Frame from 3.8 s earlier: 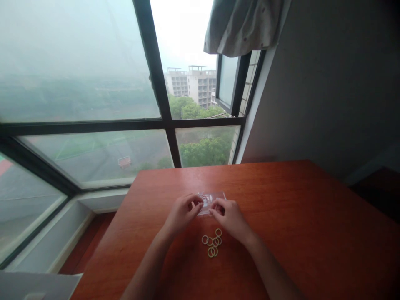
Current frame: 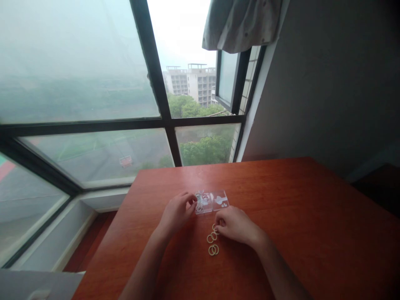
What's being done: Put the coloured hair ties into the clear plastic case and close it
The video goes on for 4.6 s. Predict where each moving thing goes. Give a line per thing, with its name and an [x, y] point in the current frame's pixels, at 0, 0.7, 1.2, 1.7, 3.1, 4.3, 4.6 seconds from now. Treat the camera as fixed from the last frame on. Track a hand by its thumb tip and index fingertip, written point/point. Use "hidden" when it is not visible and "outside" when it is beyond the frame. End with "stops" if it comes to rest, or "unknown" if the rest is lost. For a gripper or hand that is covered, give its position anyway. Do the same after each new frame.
yellow hair tie: [216, 226] [210, 209] hidden hidden hidden hidden hidden
left hand: [194, 204]/[197, 205] [205, 209]/[206, 212] [193, 207]/[195, 209] [194, 205]/[197, 206] [202, 204]/[204, 206] [203, 208]/[203, 206] [203, 207]/[204, 205]
right hand: [220, 226]/[218, 228] [215, 209]/[215, 210] [219, 225]/[217, 225] [220, 224]/[217, 225] [220, 214]/[216, 217] [217, 235]/[213, 238] [213, 248]/[211, 244]

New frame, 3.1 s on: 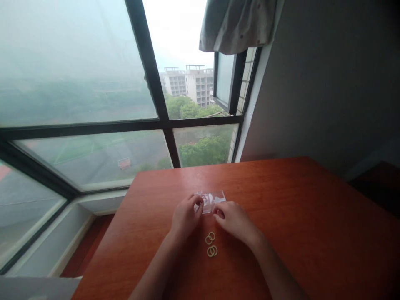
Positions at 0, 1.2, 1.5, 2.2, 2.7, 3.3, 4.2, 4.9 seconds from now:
yellow hair tie: [211, 237] [212, 233] [212, 232] [213, 230] [213, 230] [212, 230] [207, 208] hidden
yellow hair tie: [211, 252] [211, 247] [210, 248] [209, 208] hidden hidden hidden hidden
yellow hair tie: [214, 251] [213, 246] [214, 244] [215, 239] stops
left hand: [201, 205]/[203, 207] [201, 209]/[202, 207] [201, 209]/[202, 206] [204, 204]/[206, 205] [203, 205]/[204, 208] [192, 200]/[195, 200] [204, 206]/[205, 207] [201, 204]/[203, 206]
right hand: [219, 215]/[215, 218] [216, 236]/[212, 239] [212, 249]/[210, 245] [214, 208]/[213, 209] [215, 210]/[214, 209] [216, 230]/[216, 227] [213, 212]/[215, 213] [215, 213]/[215, 214]

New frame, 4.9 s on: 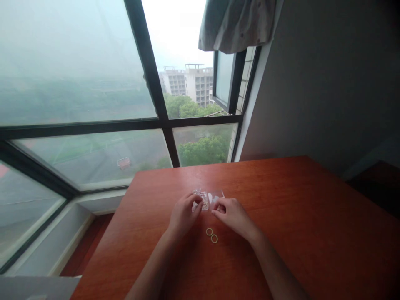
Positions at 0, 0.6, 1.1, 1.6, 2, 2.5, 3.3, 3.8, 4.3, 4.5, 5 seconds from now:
yellow hair tie: [209, 232] [209, 232] [209, 232] [209, 232] [209, 232] [209, 232] [209, 232] [210, 231] [211, 208] hidden hidden
yellow hair tie: [214, 238] [214, 238] [214, 239] [212, 224] [209, 207] hidden hidden hidden hidden hidden hidden
left hand: [201, 203]/[202, 205] [197, 202]/[199, 203] [189, 198]/[191, 198] [190, 199]/[193, 199] [207, 206]/[208, 209] [202, 205]/[204, 208] [190, 199]/[192, 199] [192, 200]/[194, 201] [210, 210]/[212, 212] [206, 207]/[208, 209] [196, 200]/[194, 191]
right hand: [215, 212]/[215, 213] [218, 228]/[216, 228] [217, 243]/[217, 238] [215, 224]/[216, 224] [215, 209]/[217, 211] [215, 211]/[216, 213] [212, 232]/[215, 229] [212, 231]/[214, 230] [214, 209]/[215, 212] [215, 208]/[215, 209] [222, 203]/[220, 197]

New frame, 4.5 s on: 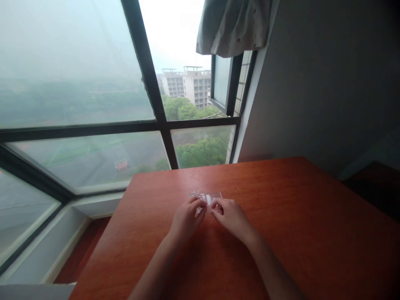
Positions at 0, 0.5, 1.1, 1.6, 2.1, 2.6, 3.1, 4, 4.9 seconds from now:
clear plastic case: [206, 200] [206, 200] [207, 202] [205, 205] [206, 205] [206, 206] [206, 206] [206, 206] [248, 195]
left hand: [204, 209]/[206, 211] [194, 202]/[193, 193] [197, 215]/[196, 192] [202, 216]/[202, 193] [202, 219]/[205, 195] [202, 219]/[203, 196] [200, 219]/[204, 199] [194, 217]/[205, 200] [199, 206]/[203, 200]
right hand: [213, 210]/[213, 211] [220, 205]/[218, 199] [221, 204]/[219, 193] [208, 215]/[204, 200] [206, 217]/[203, 201] [206, 217]/[203, 201] [206, 218]/[202, 203] [203, 216]/[201, 200] [249, 201]/[244, 187]

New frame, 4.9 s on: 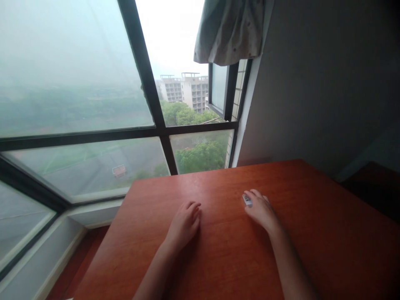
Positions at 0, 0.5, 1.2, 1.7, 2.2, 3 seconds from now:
left hand: [199, 212]/[204, 207] [201, 213]/[205, 211] [202, 215]/[203, 223] stops
right hand: [250, 206]/[245, 192] [226, 199]/[224, 197] [206, 213]/[206, 223] stops

